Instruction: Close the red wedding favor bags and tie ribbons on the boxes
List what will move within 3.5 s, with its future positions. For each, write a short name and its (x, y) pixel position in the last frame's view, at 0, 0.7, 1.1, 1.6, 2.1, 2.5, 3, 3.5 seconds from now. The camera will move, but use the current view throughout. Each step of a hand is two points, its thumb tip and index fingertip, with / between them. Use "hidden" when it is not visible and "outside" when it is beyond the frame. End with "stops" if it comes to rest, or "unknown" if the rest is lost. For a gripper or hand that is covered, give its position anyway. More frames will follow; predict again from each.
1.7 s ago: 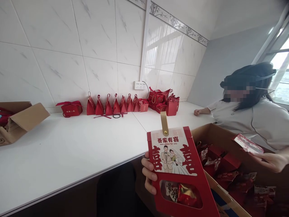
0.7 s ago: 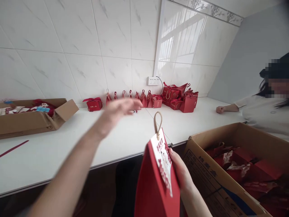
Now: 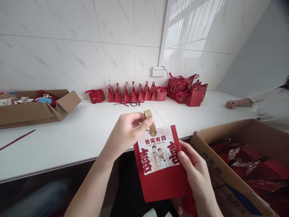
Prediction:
red wedding favor bag with couple picture and gold loop handle: (162, 164) (167, 169) (169, 169) (172, 168) (175, 169) (176, 160) (194, 145) (212, 173)
left hand: (155, 119)/(153, 127) (157, 120)/(158, 130) (163, 131)/(162, 136) (158, 126)/(152, 142) (165, 126)/(162, 136) (164, 122)/(163, 129) (193, 146)/(182, 129) (191, 131)/(194, 131)
right hand: (177, 149)/(171, 142) (179, 153)/(175, 148) (182, 155)/(176, 148) (185, 153)/(177, 147) (188, 153)/(180, 147) (192, 147)/(184, 143) (202, 138)/(186, 136) (240, 186)/(233, 179)

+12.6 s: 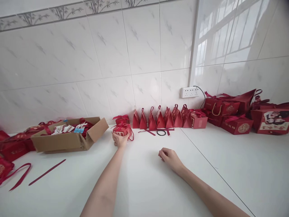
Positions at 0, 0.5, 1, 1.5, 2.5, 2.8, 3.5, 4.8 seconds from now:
small red double-happiness gift box with ribbon: (121, 132) (150, 139) (151, 141) (154, 142) (149, 142) (153, 144) (159, 148) (151, 156)
left hand: (129, 132)/(114, 130) (159, 149)/(143, 137) (140, 137)/(140, 133) (142, 143)/(144, 136) (147, 143)/(142, 136) (145, 145)/(144, 138) (146, 141)/(146, 141) (146, 113)/(144, 113)
right hand: (160, 152)/(162, 158) (160, 148)/(160, 140) (156, 143)/(155, 139) (160, 144)/(159, 139) (160, 142)/(162, 145) (190, 129)/(189, 133) (167, 134)/(166, 137) (156, 118)/(155, 123)

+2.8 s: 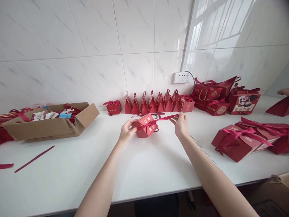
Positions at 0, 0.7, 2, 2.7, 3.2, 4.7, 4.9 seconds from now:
small red double-happiness gift box with ribbon: (145, 126) (151, 129) (145, 134) (144, 134) (151, 139) stops
left hand: (138, 127)/(137, 121) (139, 123)/(138, 124) (139, 94)/(137, 95) (136, 91)/(131, 85) (126, 86)/(118, 80) (147, 131)/(138, 137) (146, 131)/(140, 137)
right hand: (179, 111)/(178, 115) (159, 116)/(158, 119) (150, 99)/(148, 105) (150, 87)/(154, 79) (167, 77)/(171, 67) (154, 127)/(162, 132) (155, 123)/(157, 130)

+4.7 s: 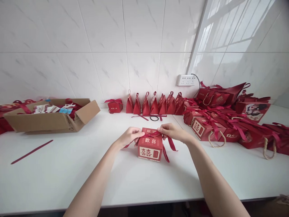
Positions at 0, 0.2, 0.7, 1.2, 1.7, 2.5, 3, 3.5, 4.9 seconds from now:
left hand: (147, 134)/(138, 139) (146, 134)/(139, 139) (143, 135)/(135, 139) (146, 139)/(137, 142) (140, 133)/(136, 136) (142, 129)/(141, 128) (141, 131)/(143, 129) (143, 129)/(143, 130) (144, 125)/(142, 126)
right hand: (155, 130)/(163, 136) (157, 126)/(158, 133) (158, 133)/(163, 139) (150, 132)/(150, 138) (149, 130)/(150, 130) (149, 131)/(147, 131) (149, 130)/(147, 131) (149, 131)/(147, 131) (146, 135)/(144, 138)

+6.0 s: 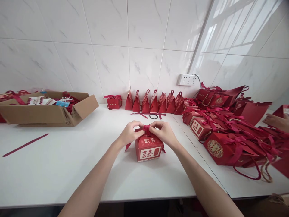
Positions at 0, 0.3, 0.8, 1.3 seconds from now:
left hand: (144, 130)/(146, 130) (148, 128)/(147, 133) (149, 130)/(149, 135) (149, 133)/(151, 135)

